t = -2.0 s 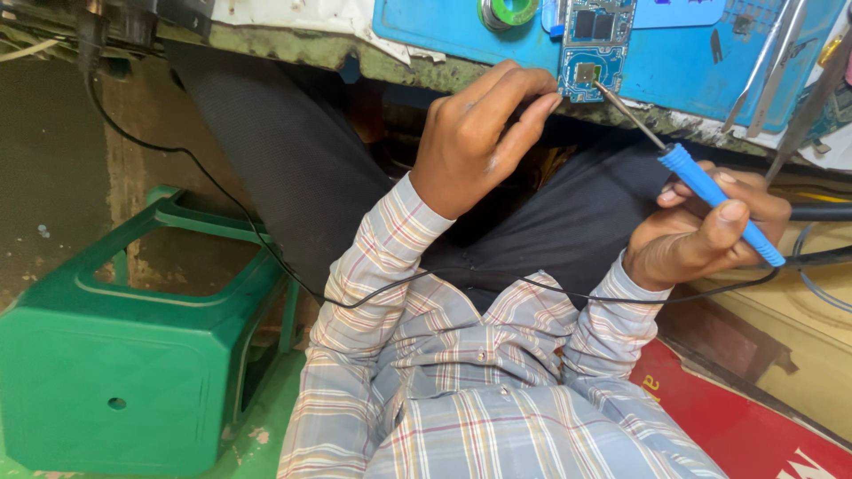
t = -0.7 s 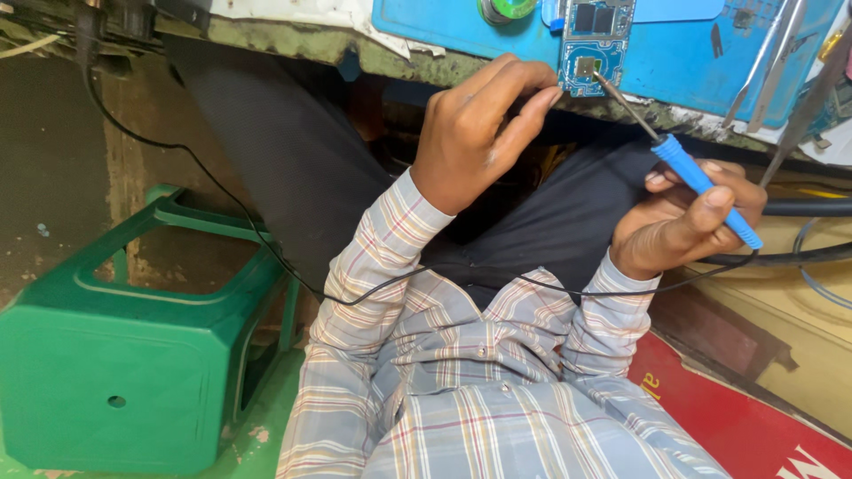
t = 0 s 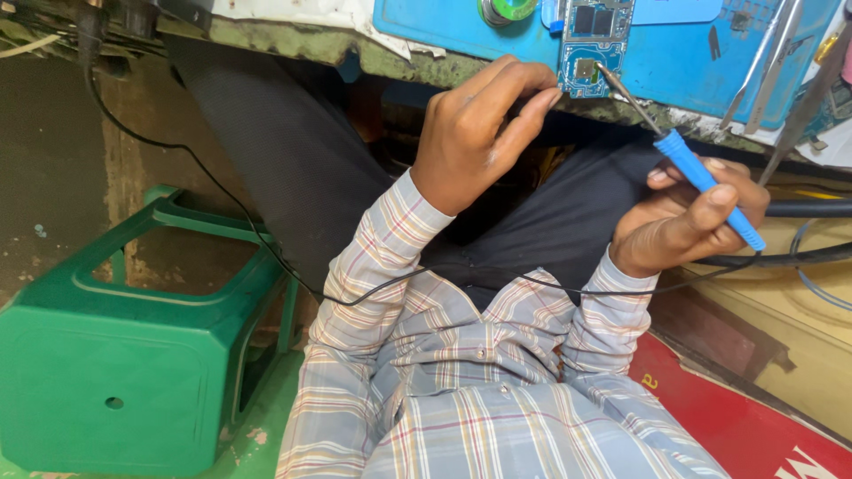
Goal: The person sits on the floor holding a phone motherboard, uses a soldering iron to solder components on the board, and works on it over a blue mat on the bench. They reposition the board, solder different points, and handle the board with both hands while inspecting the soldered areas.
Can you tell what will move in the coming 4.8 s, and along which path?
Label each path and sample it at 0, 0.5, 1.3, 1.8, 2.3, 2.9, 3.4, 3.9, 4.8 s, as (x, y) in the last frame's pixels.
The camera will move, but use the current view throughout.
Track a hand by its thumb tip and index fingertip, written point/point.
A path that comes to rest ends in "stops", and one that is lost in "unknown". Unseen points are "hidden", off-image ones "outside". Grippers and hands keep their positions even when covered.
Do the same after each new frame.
blue soldering iron: (684, 160) (683, 162) (676, 175) (684, 175) (676, 172) (683, 173) (726, 138) (705, 158) (668, 161)
right hand: (731, 197)/(716, 176) (737, 195)/(714, 178) (720, 213)/(706, 194) (737, 220)/(726, 190) (723, 206)/(712, 187) (731, 213)/(720, 191) (762, 205)/(759, 158) (723, 219)/(722, 181) (687, 210)/(693, 172)

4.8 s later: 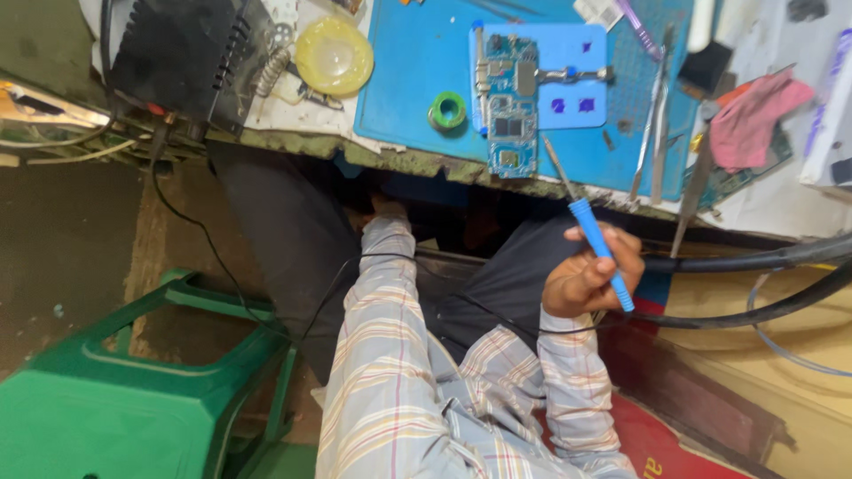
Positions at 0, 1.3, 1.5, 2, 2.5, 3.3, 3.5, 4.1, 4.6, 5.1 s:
blue soldering iron: (588, 225) (585, 217) (590, 217) (607, 212) (604, 101) (602, 97) (602, 98) (604, 98) (600, 98) (597, 101)
left hand: (386, 212)/(381, 214) (397, 220)/(387, 215) (401, 216)/(390, 211) (418, 218)/(408, 208) (511, 213)/(494, 207) (501, 185)/(516, 203) (496, 180)/(515, 203) (496, 180)/(516, 201) (489, 176)/(515, 203) (489, 176)/(515, 202)
right hand: (608, 262)/(612, 234) (609, 259)/(610, 230) (612, 258)/(615, 229) (627, 247)/(629, 219) (658, 107)/(632, 107) (655, 102)/(624, 101) (653, 102)/(623, 101) (656, 104)/(623, 103) (651, 104)/(617, 104) (642, 106)/(613, 108)

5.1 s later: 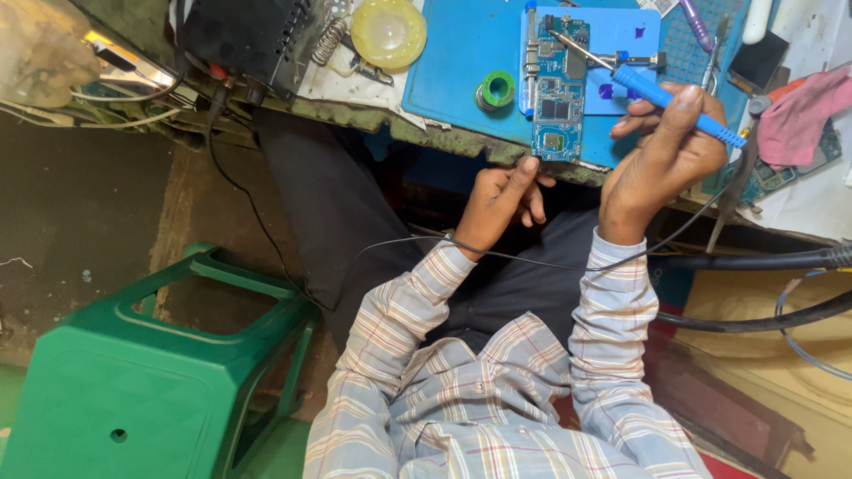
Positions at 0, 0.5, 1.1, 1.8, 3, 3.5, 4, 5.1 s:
blue soldering iron: (647, 88) (652, 91) (642, 92) (639, 91) (665, 131) (664, 140) (664, 129) (660, 129)
phone motherboard: (560, 89) (560, 89) (560, 89) (559, 87) (532, 141) stops
light blue circuit board holder with metal clamp: (592, 61) (592, 61) (592, 61) (594, 58) (566, 113) stops
left hand: (528, 161)/(549, 190) (530, 164)/(539, 200) (516, 169)/(532, 206) (543, 163)/(546, 144) (520, 198)/(509, 183) (515, 181)/(526, 180) (513, 185)/(522, 183) (515, 188)/(525, 185)
right hand: (695, 94)/(662, 96) (702, 100)/(670, 97) (682, 98)/(659, 93) (681, 97)/(659, 92) (734, 137)/(688, 144) (719, 148)/(685, 148) (721, 131)/(682, 138) (716, 133)/(676, 141)

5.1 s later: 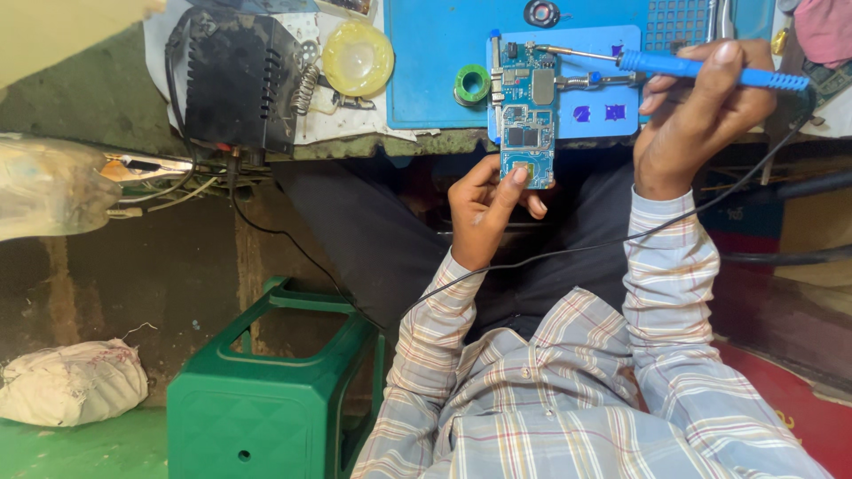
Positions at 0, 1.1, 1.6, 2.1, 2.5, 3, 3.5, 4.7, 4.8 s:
blue soldering iron: (668, 65) (591, 131) (587, 136) (606, 139) (610, 129) (614, 128) (593, 132) (631, 118) (630, 120)
right hand: (734, 54)/(692, 73) (593, 138)/(602, 127) (592, 141)/(605, 133) (625, 153)/(627, 135) (628, 139)/(631, 126) (632, 140)/(634, 124) (601, 141)/(614, 130) (647, 140)/(657, 114) (645, 142)/(652, 115)

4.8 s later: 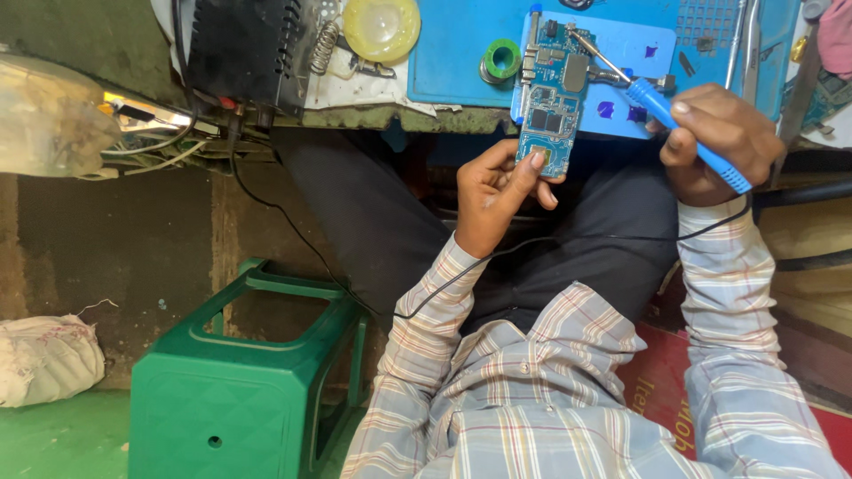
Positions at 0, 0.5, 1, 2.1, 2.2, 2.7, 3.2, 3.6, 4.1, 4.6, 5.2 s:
blue soldering iron: (660, 110) (669, 98) (681, 85) (702, 79) (703, 80) (712, 73) (708, 34) (705, 4) (727, 27) (737, 29) (723, 34)
right hand: (674, 134)/(682, 108) (685, 127)/(693, 94) (691, 119)/(687, 90) (719, 110)/(721, 77) (723, 109)/(725, 76) (740, 106)/(745, 73) (734, 38)/(730, 33) outside/(753, 9) (799, 8)/(741, 32) (814, 13)/(735, 39) (792, 24)/(738, 38)

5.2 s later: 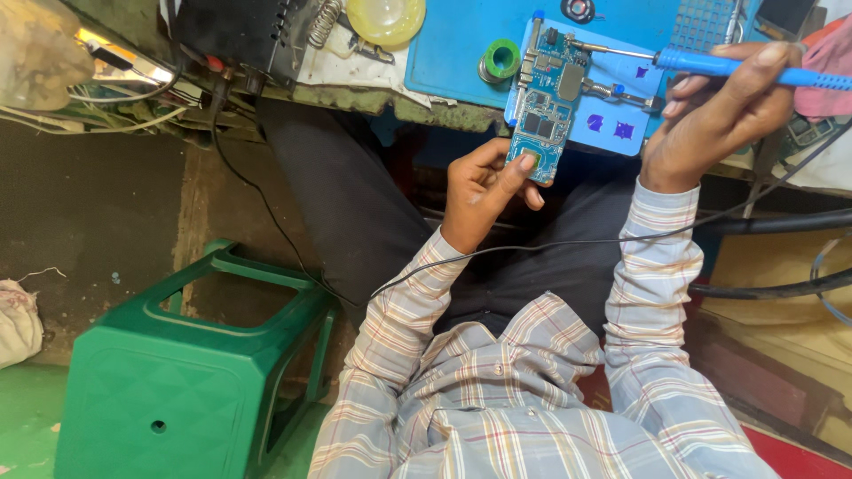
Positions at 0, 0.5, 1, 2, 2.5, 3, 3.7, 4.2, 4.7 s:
blue soldering iron: (710, 65) (669, 114) (675, 110) (711, 88) (700, 89) (673, 106) (683, 100) (660, 111) (700, 108)
right hand: (771, 63)/(722, 71) (705, 128)/(696, 105) (711, 125)/(699, 105) (780, 82)/(750, 81) (755, 87)/(726, 85) (709, 110)/(698, 96) (723, 108)/(709, 92) (694, 110)/(681, 98) (742, 113)/(724, 98)

